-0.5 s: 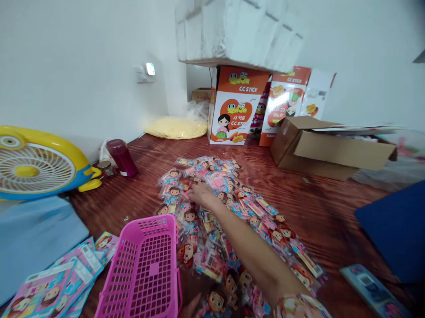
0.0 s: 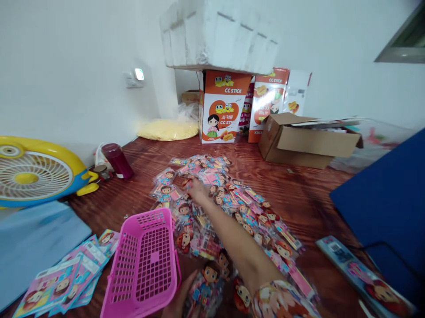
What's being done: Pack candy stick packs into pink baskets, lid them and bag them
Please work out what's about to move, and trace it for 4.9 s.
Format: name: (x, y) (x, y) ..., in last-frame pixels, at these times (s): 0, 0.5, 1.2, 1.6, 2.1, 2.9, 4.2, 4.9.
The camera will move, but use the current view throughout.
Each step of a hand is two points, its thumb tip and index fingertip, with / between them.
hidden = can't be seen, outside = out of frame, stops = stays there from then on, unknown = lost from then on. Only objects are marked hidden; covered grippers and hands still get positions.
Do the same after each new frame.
stack of candy stick packs: (205, 286) (224, 317) outside outside outside outside outside outside
bunch of red-haired doll candy packs: hidden hidden hidden hidden hidden hidden outside (251, 289)
left hand: (195, 302)/(196, 272) outside/(212, 302) outside outside/(179, 315) outside/(193, 313) outside outside outside
right hand: (189, 189)/(191, 185) (286, 273)/(297, 263) outside/(242, 313) outside outside outside outside (250, 276)/(261, 268)

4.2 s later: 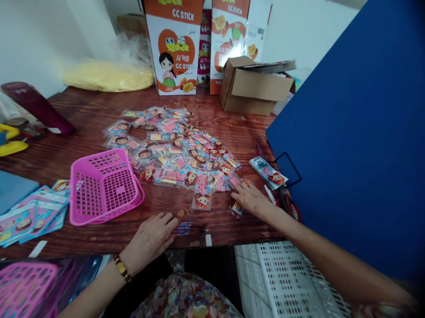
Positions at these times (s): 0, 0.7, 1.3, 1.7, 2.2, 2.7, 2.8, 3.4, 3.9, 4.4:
bunch of red-haired doll candy packs: (236, 203) (202, 192) (178, 176) (169, 178) (227, 166) (246, 174) (239, 172) (243, 198) (227, 189) (233, 219)
right hand: (239, 198)/(233, 198) (200, 185)/(209, 180) (173, 179)/(174, 170) (172, 185)/(167, 179) (223, 162)/(225, 160) (238, 169)/(238, 167) (232, 171)/(232, 167) (238, 195)/(237, 189) (230, 192)/(231, 186) (241, 223)/(239, 220)

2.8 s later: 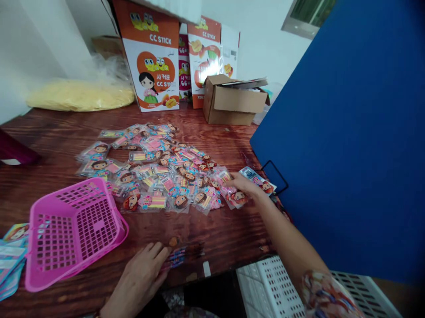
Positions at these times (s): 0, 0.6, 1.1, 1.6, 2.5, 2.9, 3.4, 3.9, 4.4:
stack of candy stick packs: (178, 256) (177, 257) (177, 256) (178, 256) (169, 279) (174, 270) (168, 269) (180, 256) hidden
bunch of red-haired doll candy packs: (230, 187) (237, 215) (220, 207) (230, 240) (188, 227) (164, 255) hidden hidden hidden
bunch of red-haired doll candy packs: hidden hidden hidden hidden hidden hidden hidden (206, 168) (218, 167)
left hand: (160, 265)/(170, 256) (162, 264)/(170, 256) (161, 264)/(170, 255) (162, 265)/(170, 257) (149, 288)/(156, 278) (160, 282)/(164, 269) (161, 273)/(165, 244) (155, 272)/(175, 242) unknown
right hand: (222, 186)/(222, 183) (232, 213)/(230, 205) (224, 209)/(224, 203) (239, 244)/(236, 241) (192, 235)/(188, 224) (177, 255)/(166, 246) (180, 274)/(171, 255) (195, 176)/(195, 177) (210, 173)/(211, 171)

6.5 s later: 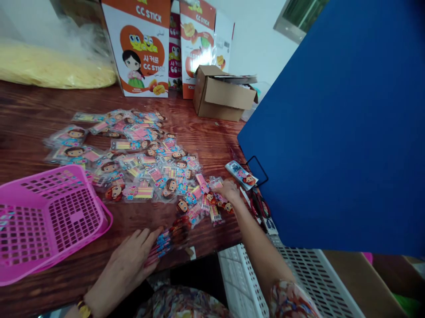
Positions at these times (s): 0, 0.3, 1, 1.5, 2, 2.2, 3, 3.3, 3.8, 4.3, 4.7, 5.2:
stack of candy stick packs: (165, 241) (165, 240) (164, 241) (165, 241) (165, 240) (165, 240) (164, 241) (165, 247) (165, 261) (162, 258) (160, 257) (164, 251)
bunch of red-haired doll candy packs: (219, 194) (215, 184) (202, 189) (218, 203) (211, 202) (214, 206) (219, 205) (222, 207) (143, 220) (152, 241) (151, 240) hidden
left hand: (151, 253)/(162, 232) (150, 254)/(161, 231) (151, 254)/(161, 231) (152, 253)/(161, 231) (151, 254)/(161, 231) (151, 255)/(160, 232) (152, 254)/(161, 230) (151, 260)/(162, 238) (153, 268)/(161, 245) (152, 269)/(154, 248) (147, 271)/(154, 248) (151, 275)/(155, 249)
right hand: (215, 191)/(224, 184) (212, 177)/(216, 174) (199, 180)/(199, 172) (216, 189)/(219, 189) (213, 204)/(201, 207) (212, 204)/(210, 206) (219, 213)/(214, 217) (221, 209)/(221, 210) (144, 226)/(142, 216) (155, 234)/(148, 232) (157, 237)/(148, 229) (186, 212)/(178, 215)

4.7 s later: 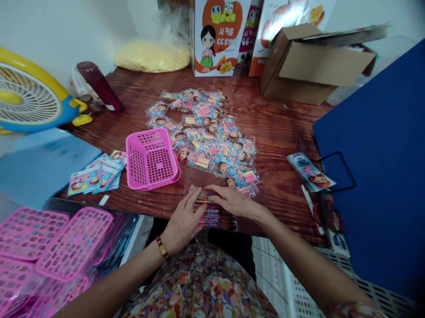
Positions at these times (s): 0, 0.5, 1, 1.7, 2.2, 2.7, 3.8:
stack of candy stick packs: (211, 215) (213, 212) (213, 210) (207, 205) (203, 202) stops
bunch of brown-haired doll candy packs: (242, 179) (242, 179) (242, 179) (260, 184) (262, 186) (238, 200) (249, 187)
left hand: (199, 220)/(207, 206) (201, 224)/(207, 207) (202, 218)/(208, 197) (195, 211)/(200, 197) (193, 209)/(194, 196) stops
right hand: (211, 197)/(204, 190) (240, 187)/(230, 188) (232, 201)/(222, 196) (267, 183)/(261, 180) (263, 183)/(270, 177) (248, 203)/(246, 202) (257, 183)/(257, 174)

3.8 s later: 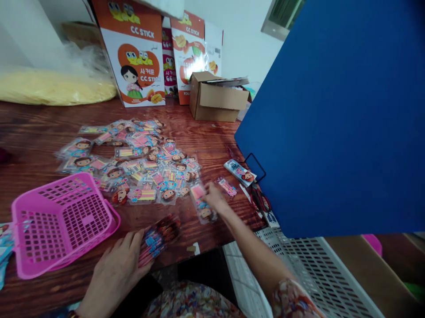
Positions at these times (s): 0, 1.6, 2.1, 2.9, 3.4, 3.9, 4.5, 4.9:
stack of candy stick packs: (156, 241) (157, 240) (157, 239) (157, 241) (156, 240) (160, 243) (161, 249) (159, 248)
bunch of brown-haired doll candy packs: (202, 201) (172, 189) (160, 191) (167, 186) (163, 189) (159, 201) (154, 221) (148, 227)
left hand: (143, 254)/(144, 235) (142, 257)/(148, 233) (143, 258)/(147, 233) (142, 259)/(148, 232) (141, 259)/(148, 232) (144, 261)/(152, 231) (151, 265)/(156, 236) (150, 265)/(150, 233)
right hand: (207, 196)/(205, 187) (171, 185)/(173, 180) (159, 188)/(162, 181) (167, 183)/(168, 172) (165, 184)/(166, 175) unknown

